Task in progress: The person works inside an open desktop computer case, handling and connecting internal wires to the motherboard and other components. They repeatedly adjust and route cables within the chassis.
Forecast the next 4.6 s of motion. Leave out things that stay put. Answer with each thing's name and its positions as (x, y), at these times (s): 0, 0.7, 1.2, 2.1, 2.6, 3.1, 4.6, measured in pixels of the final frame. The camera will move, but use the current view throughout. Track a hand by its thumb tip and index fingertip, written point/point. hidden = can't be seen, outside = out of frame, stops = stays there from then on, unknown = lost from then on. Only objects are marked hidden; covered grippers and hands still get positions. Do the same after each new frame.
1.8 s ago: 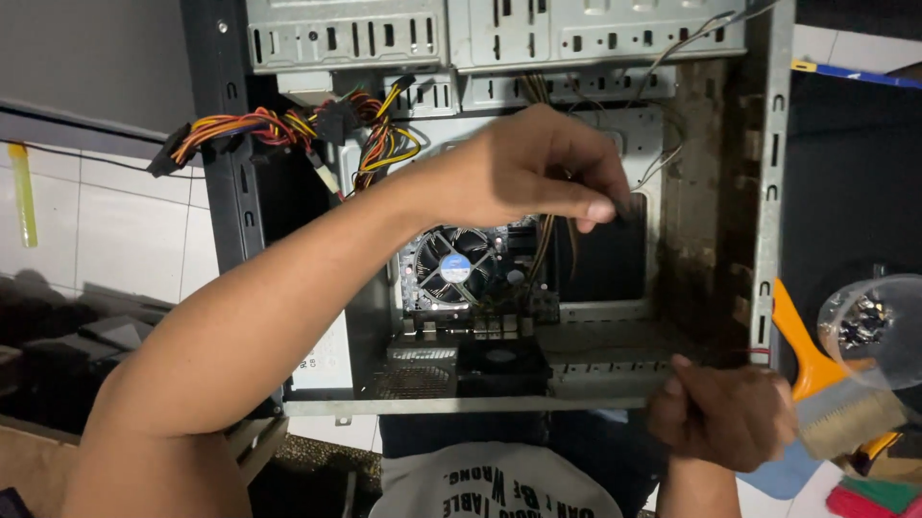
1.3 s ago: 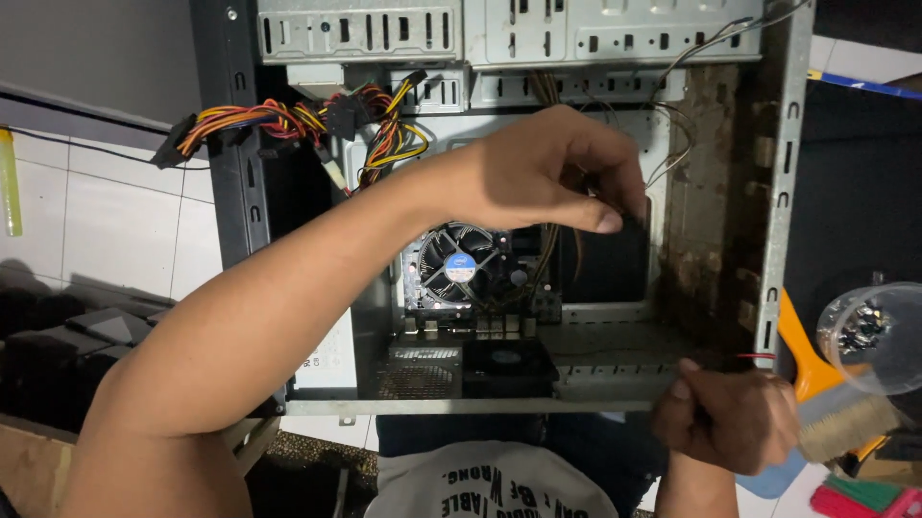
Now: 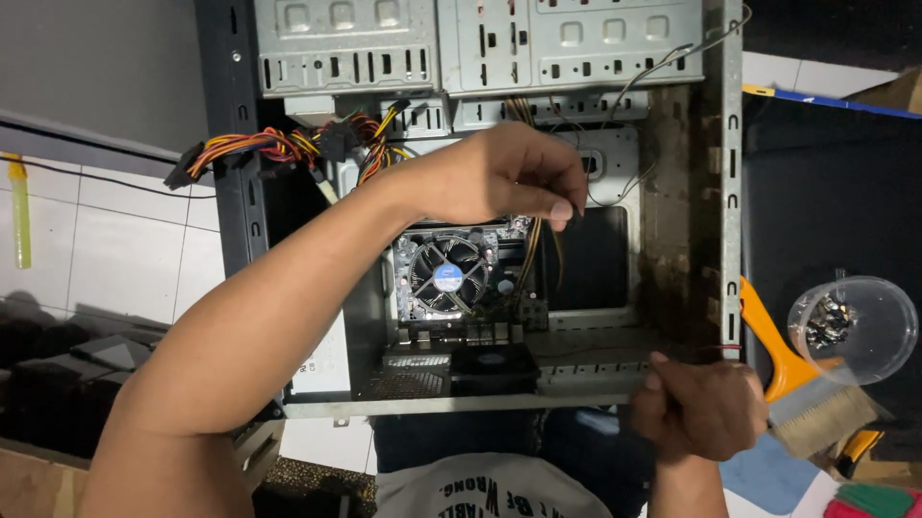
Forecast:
multicolored cable with black connector: (575, 213) (555, 225) (552, 212) (563, 203) (566, 209) (563, 206) (550, 198)
left hand: (573, 219)/(570, 217) (550, 229)/(555, 226) (547, 224)/(566, 217) (560, 214)/(566, 202) (563, 218)/(567, 210) (559, 215)/(563, 208) (550, 207)/(553, 219)

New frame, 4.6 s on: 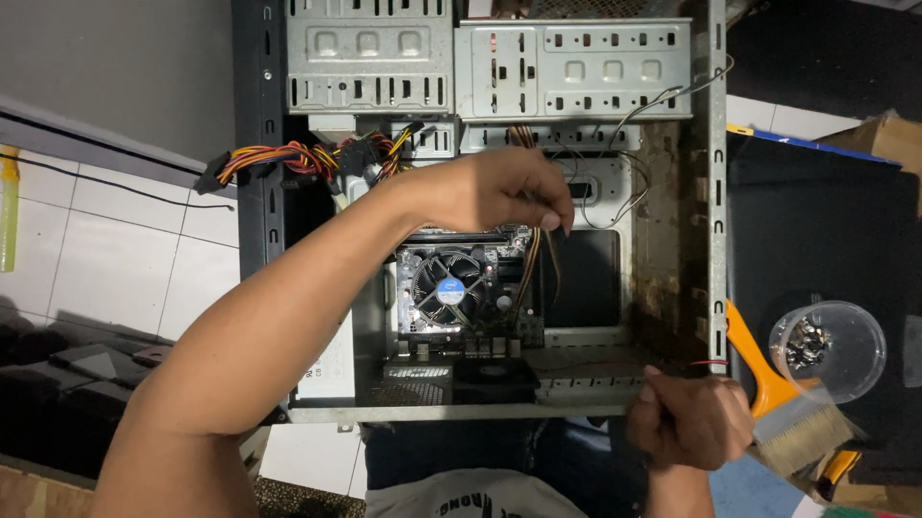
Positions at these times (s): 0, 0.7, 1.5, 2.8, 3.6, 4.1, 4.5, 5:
multicolored cable with black connector: (555, 216) (554, 256) (556, 265) (567, 285) (563, 282) (562, 293) (565, 292) (557, 294)
left hand: (554, 224)/(556, 235) (547, 267)/(561, 257) (552, 267)/(561, 269) (565, 275)/(571, 285) (562, 271)/(571, 281) (560, 289)/(568, 292) (561, 289)/(571, 292) (549, 295)/(564, 293)
right hand: (653, 387)/(646, 372) (654, 386)/(646, 389) (653, 390)/(649, 394) (646, 397)/(641, 388) (656, 387)/(645, 395) (651, 396)/(644, 385) stops

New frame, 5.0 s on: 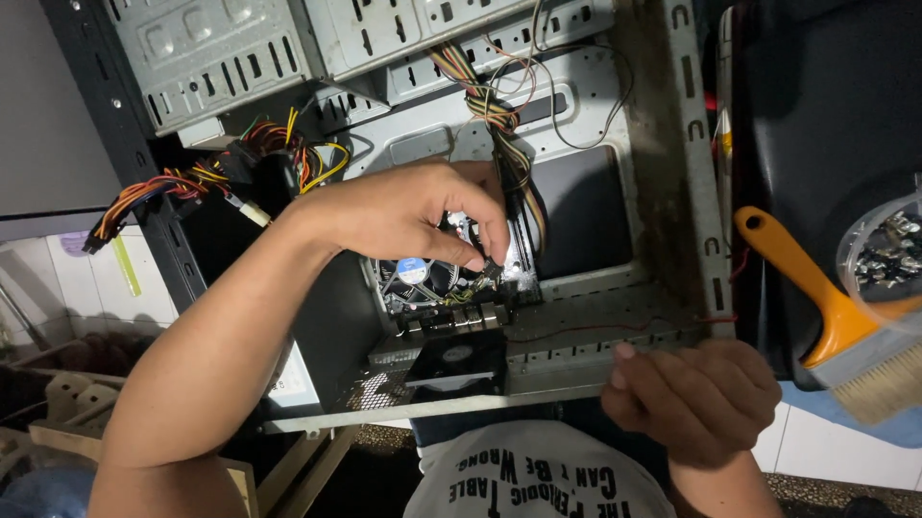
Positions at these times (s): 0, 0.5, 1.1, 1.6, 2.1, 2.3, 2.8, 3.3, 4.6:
multicolored cable with black connector: (490, 268) (490, 271) (491, 271) (505, 267) (509, 262) (511, 257) (467, 239) (436, 185) (487, 154)
thin front-panel wires: (581, 145) (581, 145) (581, 145) (581, 145) (581, 145) (581, 145) (581, 145) (581, 145) (539, 43)
left hand: (479, 270)/(499, 263) (479, 273)/(499, 266) (478, 273)/(498, 267) (495, 269)/(518, 266) (503, 264)/(519, 260) (508, 262)/(541, 256) (462, 241)/(467, 248) (438, 178)/(431, 170) (344, 111)/(341, 117)
right hand: (623, 369)/(621, 356) (624, 368)/(622, 356) (622, 372)/(621, 360) (623, 373)/(620, 358) (622, 370)/(626, 362) (627, 356)/(630, 362) (675, 370)/(672, 375) (635, 361)/(628, 348) (518, 126)/(525, 124)

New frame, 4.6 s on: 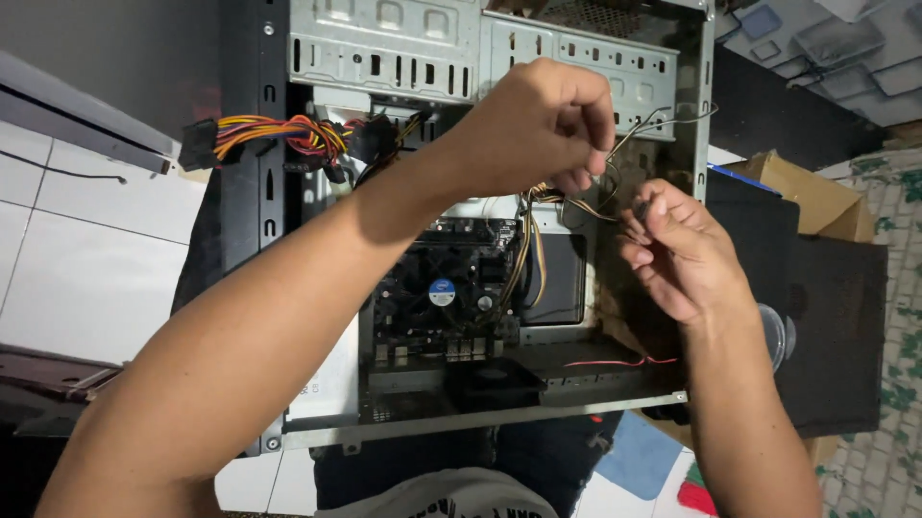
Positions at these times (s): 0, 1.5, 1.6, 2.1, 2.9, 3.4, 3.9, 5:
multicolored cable with black connector: (605, 214) (575, 231) (575, 229) (587, 221) (583, 227) (578, 219) stops
thin front-panel wires: (611, 155) (598, 196) (597, 198) (615, 149) (621, 146) (614, 154) (616, 153) (603, 171)
left hand: (574, 151)/(601, 157) (558, 172)/(584, 190) (560, 168)/(583, 193) (593, 206)/(568, 225) (585, 213)/(566, 229) (566, 193)/(538, 206) (554, 196)/(534, 199) (558, 199)/(528, 210)
right hand: (651, 204)/(644, 204) (594, 223)/(591, 234) (595, 219)/(595, 237) (604, 214)/(600, 230) (608, 220)/(602, 226) (593, 217)/(594, 218) stops

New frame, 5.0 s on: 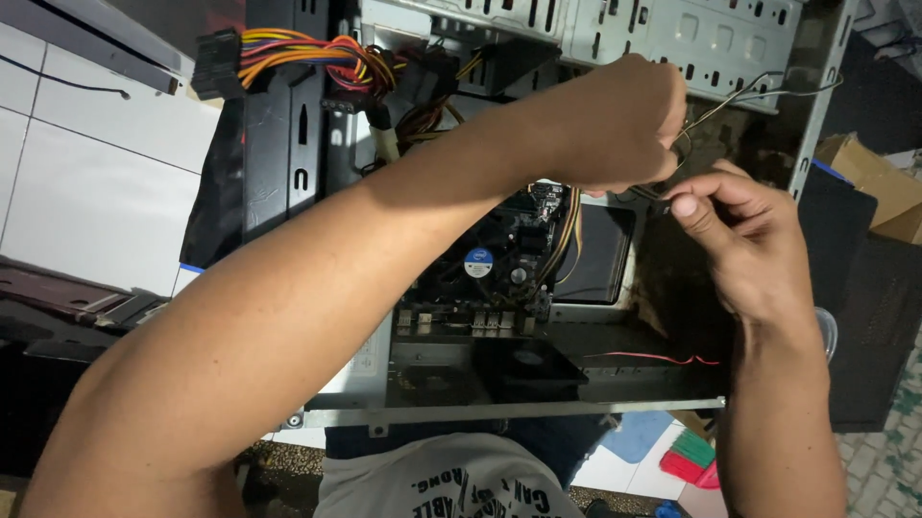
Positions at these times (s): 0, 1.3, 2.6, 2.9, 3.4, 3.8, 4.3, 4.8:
multicolored cable with black connector: (651, 196) (655, 190) (652, 185) (651, 184) (657, 190) (662, 192) (645, 204) (666, 208)
thin front-panel wires: (683, 137) (662, 138) (558, 154) (561, 149) (564, 149) (576, 156) (581, 162) hidden
left hand: (645, 167)/(611, 178) (596, 214)/(572, 207) (518, 222)/(530, 217) (521, 218)/(520, 220) (526, 233)/(514, 251) (556, 245)/(544, 275) (553, 267)/(540, 290) (532, 255)/(522, 263)
right hand: (672, 199)/(669, 197) (667, 197)/(671, 192) (667, 197)/(675, 197) (666, 196)/(673, 196) (660, 229)/(663, 220) (661, 233)/(653, 229) (650, 264)/(643, 258) (692, 261)/(673, 267)

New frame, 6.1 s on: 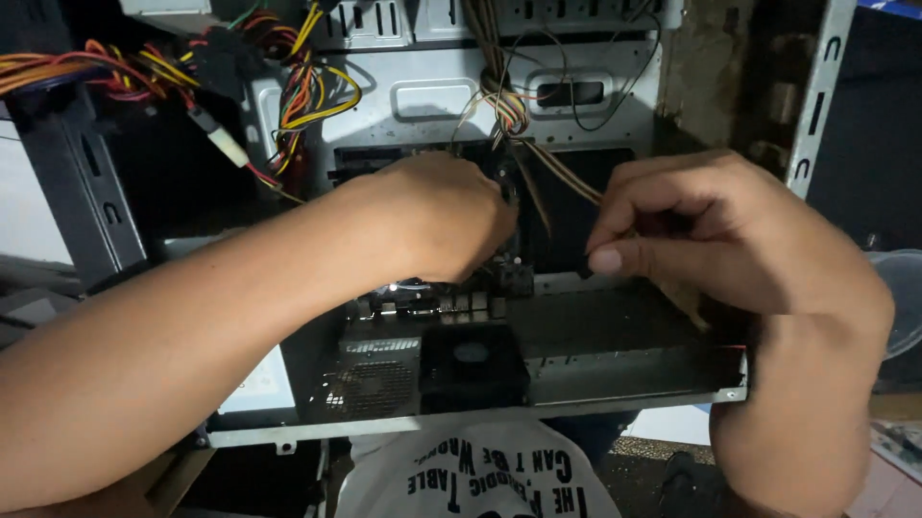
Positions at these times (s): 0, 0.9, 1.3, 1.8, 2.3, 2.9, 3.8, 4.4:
multicolored cable with black connector: (572, 180) (573, 180) (569, 183) (568, 180) (556, 183) (562, 181) (546, 191) (533, 193)
left hand: (456, 245)/(453, 251) (479, 234)/(486, 245) (502, 235)/(505, 242) (483, 259)/(492, 237) (484, 251)/(493, 244) (447, 227)/(450, 244) (450, 237)/(461, 218) (459, 240)/(470, 225)
right hand: (595, 267)/(596, 266) (590, 267)/(596, 272) (593, 272)/(587, 264) (606, 266)/(598, 259) (578, 272)/(577, 265) (585, 266)/(574, 267) (607, 258)/(596, 256) (614, 280)/(595, 270)

